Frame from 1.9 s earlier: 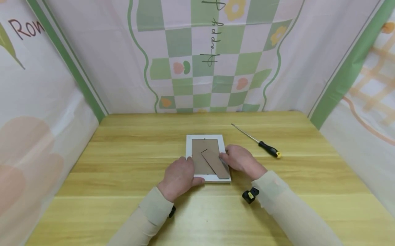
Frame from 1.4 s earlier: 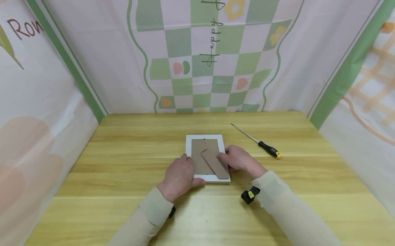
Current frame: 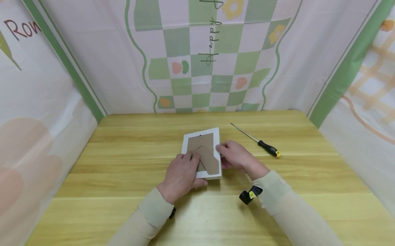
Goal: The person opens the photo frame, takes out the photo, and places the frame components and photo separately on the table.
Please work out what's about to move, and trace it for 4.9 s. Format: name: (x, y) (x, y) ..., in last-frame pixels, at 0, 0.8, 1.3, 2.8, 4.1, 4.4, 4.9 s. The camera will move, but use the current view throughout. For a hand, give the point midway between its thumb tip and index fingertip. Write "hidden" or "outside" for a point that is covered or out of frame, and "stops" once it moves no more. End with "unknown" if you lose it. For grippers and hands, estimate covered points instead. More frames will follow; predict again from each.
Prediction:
white picture frame: (202, 153) (198, 150) (196, 145) (194, 145) (191, 151) (192, 153) (193, 155)
brown backing board with stand: (202, 152) (197, 149) (193, 143) hidden hidden hidden hidden
left hand: (211, 169) (208, 163) (204, 159) (203, 156) (200, 154) (198, 156) (198, 157)
right hand: (223, 149) (217, 144) (216, 142) (207, 158) (213, 156) (213, 153) (216, 151)

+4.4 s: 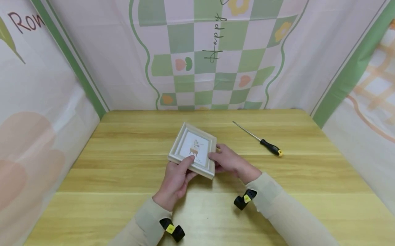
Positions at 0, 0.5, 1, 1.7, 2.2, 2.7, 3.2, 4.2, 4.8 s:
white picture frame: (194, 150) (196, 152) (200, 152) (207, 155) (208, 156) stops
photo print of a plant: (195, 148) (197, 150) (201, 150) (207, 153) (208, 155) stops
left hand: (201, 153) (201, 155) (202, 155) (198, 159) (198, 159) (199, 160) (201, 162) (203, 166) (203, 165)
right hand: (216, 151) (218, 149) (222, 148) (228, 149) (229, 149) (230, 155) stops

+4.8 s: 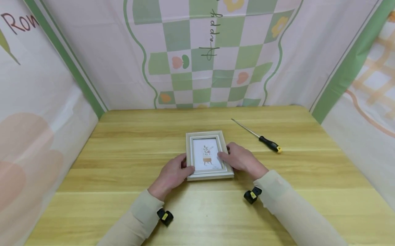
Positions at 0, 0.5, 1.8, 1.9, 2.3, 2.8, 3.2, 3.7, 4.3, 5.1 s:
white picture frame: (209, 155) (208, 155) (205, 153) (203, 152) (196, 153) (187, 150) (174, 150) (159, 154) (151, 154) (147, 156)
left hand: (201, 163) (201, 162) (195, 157) (193, 156) (188, 160) (179, 156) (166, 157) (151, 160) (142, 156) (137, 160)
right hand: (232, 152) (232, 157) (229, 153) (228, 154) (221, 153) (220, 148) (220, 153) (221, 154) stops

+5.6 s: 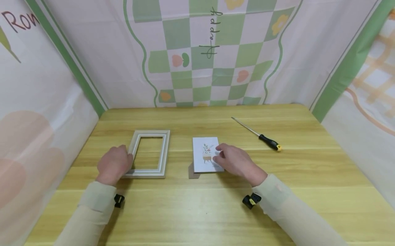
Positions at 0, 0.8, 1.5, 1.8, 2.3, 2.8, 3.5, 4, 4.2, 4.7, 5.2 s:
brown backing board with stand: (194, 174) (194, 174) (194, 174) (194, 174) (197, 175) (197, 176) (198, 174) (198, 177) (200, 177) (205, 177) (211, 178)
left hand: (135, 157) (185, 152) (197, 153) (199, 153) (203, 156) (203, 154) (204, 154) (204, 155) (206, 155) (208, 154) (209, 153)

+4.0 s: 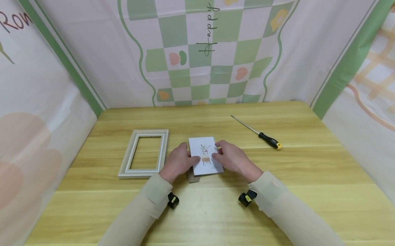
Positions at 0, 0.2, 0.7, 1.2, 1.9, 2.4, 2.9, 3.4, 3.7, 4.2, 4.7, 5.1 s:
brown backing board with stand: (194, 178) (195, 178) (199, 179) (204, 179) (203, 172) stops
photo print of a plant: (205, 155) (206, 155) (208, 156) (210, 156) (209, 155) (211, 152) (212, 151) (214, 148) (213, 152) (214, 154) stops
clear plastic sheet: hidden hidden hidden hidden (208, 155) (207, 153) (200, 151) (184, 145) (180, 148) (179, 150) (180, 151) (183, 149)
left hand: (203, 154) (205, 154) (207, 153) (208, 152) (207, 153) (207, 151) (202, 149) (182, 139) (177, 140) (180, 146) (183, 156) (186, 160)
right hand: (223, 149) (223, 149) (225, 149) (228, 149) (230, 148) (229, 144) (229, 143) (231, 138) (228, 146) (227, 149) stops

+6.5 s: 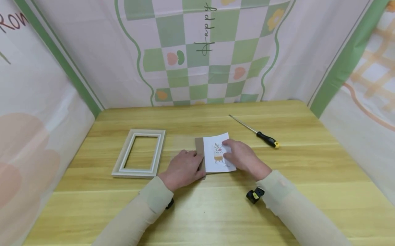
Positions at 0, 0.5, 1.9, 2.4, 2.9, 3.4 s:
brown backing board with stand: (201, 152) (212, 154) stops
photo print of a plant: (223, 151) (227, 151) (242, 153) stops
left hand: (211, 166) (210, 168) (210, 168) (210, 168) (201, 171) (201, 170)

